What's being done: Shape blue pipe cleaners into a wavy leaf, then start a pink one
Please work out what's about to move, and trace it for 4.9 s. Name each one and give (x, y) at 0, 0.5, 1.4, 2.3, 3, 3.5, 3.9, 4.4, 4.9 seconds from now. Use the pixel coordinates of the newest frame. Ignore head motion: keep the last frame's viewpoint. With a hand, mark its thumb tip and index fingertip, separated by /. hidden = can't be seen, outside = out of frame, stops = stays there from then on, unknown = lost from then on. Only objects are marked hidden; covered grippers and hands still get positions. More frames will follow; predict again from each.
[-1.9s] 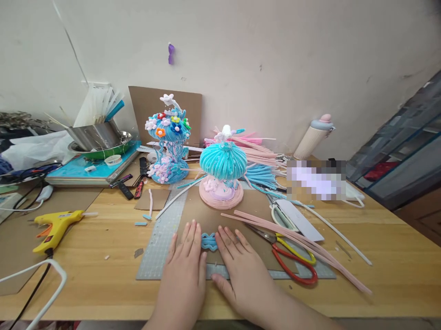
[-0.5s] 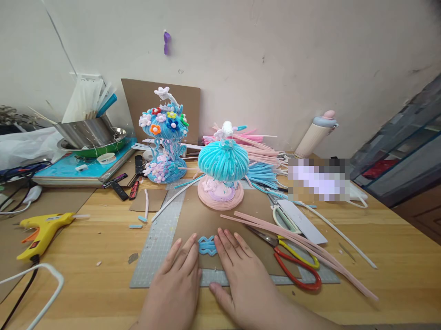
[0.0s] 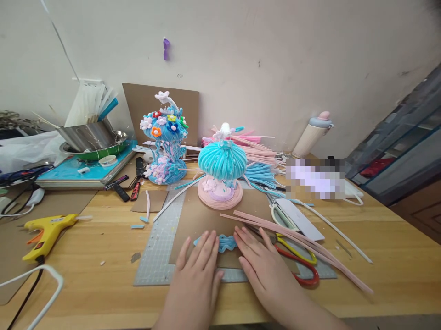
wavy blue pipe cleaner leaf: (222, 243) (221, 243) (193, 218) stops
pair of pink pipe cleaners: (309, 242) (309, 242) (286, 224) (258, 260) (238, 305) (247, 286) (242, 296) (273, 283) (248, 308)
single pink pipe cleaner: (284, 235) (284, 235) (274, 228) (255, 264) (282, 214) (279, 220) stops
left hand: (217, 268)/(224, 240) (221, 274)/(224, 242) (212, 248)/(214, 224) (188, 257)/(190, 253) (144, 281)/(145, 270) (197, 254)/(201, 249) (185, 248)/(190, 241) (176, 245)/(178, 242) (175, 244)/(175, 235)
right hand: (244, 260)/(232, 235) (244, 260)/(228, 238) (269, 214)/(273, 223) (263, 255)/(267, 262) (285, 212)/(286, 215) (250, 296)/(242, 304) (243, 294)/(234, 305) (285, 305)/(269, 300) outside

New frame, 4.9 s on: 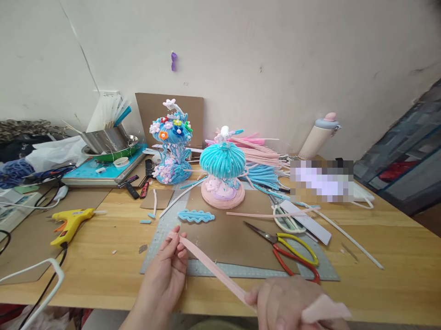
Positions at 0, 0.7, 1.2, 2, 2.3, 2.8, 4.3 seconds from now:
pair of pink pipe cleaners: (240, 292) (232, 292) (228, 284) (224, 276) (223, 273) (219, 303) (224, 301)
left hand: (178, 237)/(179, 228) (218, 257)/(220, 251) (219, 258)/(221, 258) (218, 257)/(220, 260) (219, 255)/(220, 254) (222, 254)/(220, 260) (218, 248)/(219, 247)
right hand: (294, 321)/outside (226, 262)/(230, 285) (224, 265)/(230, 283) (227, 266)/(220, 279) (227, 270)/(219, 279) (216, 265)/(220, 284) (217, 260)/(219, 284)

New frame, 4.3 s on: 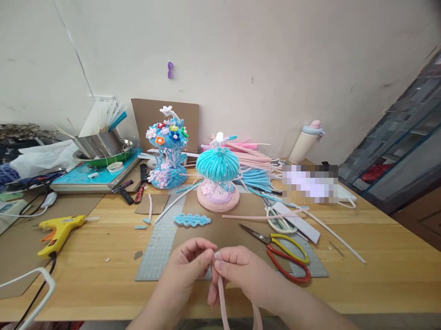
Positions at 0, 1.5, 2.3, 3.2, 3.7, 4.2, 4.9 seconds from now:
pair of pink pipe cleaners: (222, 301) (191, 241) (213, 259) (211, 238) (204, 239) (191, 242) (184, 242)
single pink pipe cleaner: (267, 217) (268, 221) (234, 244) (240, 230) (233, 236) (235, 244) (231, 244)
left hand: (215, 250)/(216, 249) (170, 226)/(172, 224) (187, 234)/(187, 246) (182, 234)/(182, 241) (175, 232)/(174, 240) (162, 230)/(162, 239) (155, 230)/(154, 238)
right hand: (215, 261)/(216, 284) (264, 223)/(255, 225) (229, 252)/(226, 260) (256, 225)/(244, 226) (259, 228)/(249, 232) (256, 245)/(250, 242) (250, 246)/(247, 253)

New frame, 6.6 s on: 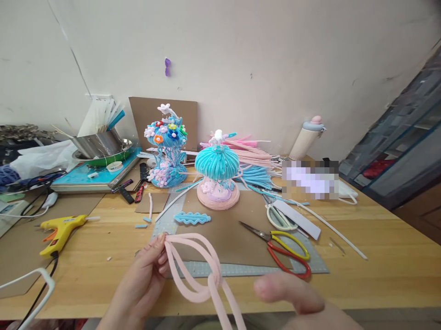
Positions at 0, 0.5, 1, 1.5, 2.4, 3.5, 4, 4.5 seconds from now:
pair of pink pipe cleaners: (194, 266) (187, 258) (181, 252) (186, 250) (188, 245) (194, 277) (191, 286) hidden
single pink pipe cleaner: (225, 304) (224, 292) (224, 271) (228, 257) (231, 250) hidden hidden (224, 301)

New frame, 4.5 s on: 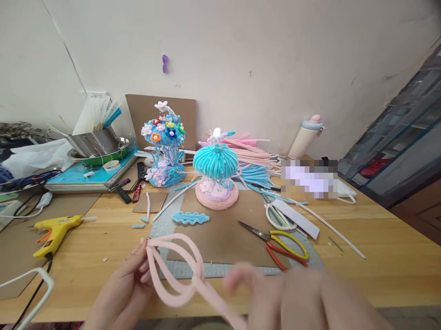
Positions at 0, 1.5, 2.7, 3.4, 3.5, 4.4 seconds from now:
pair of pink pipe cleaners: hidden (198, 228) (182, 243) (167, 251) (168, 248) (183, 250)
single pink pipe cleaner: (222, 306) (241, 225) (230, 247) (220, 268) (224, 259) (236, 250)
right hand: (298, 320)/(275, 296) (298, 215)/(301, 222) (286, 227)/(288, 237) (231, 242)/(227, 243) (248, 222)/(244, 227) (266, 218)/(269, 221)

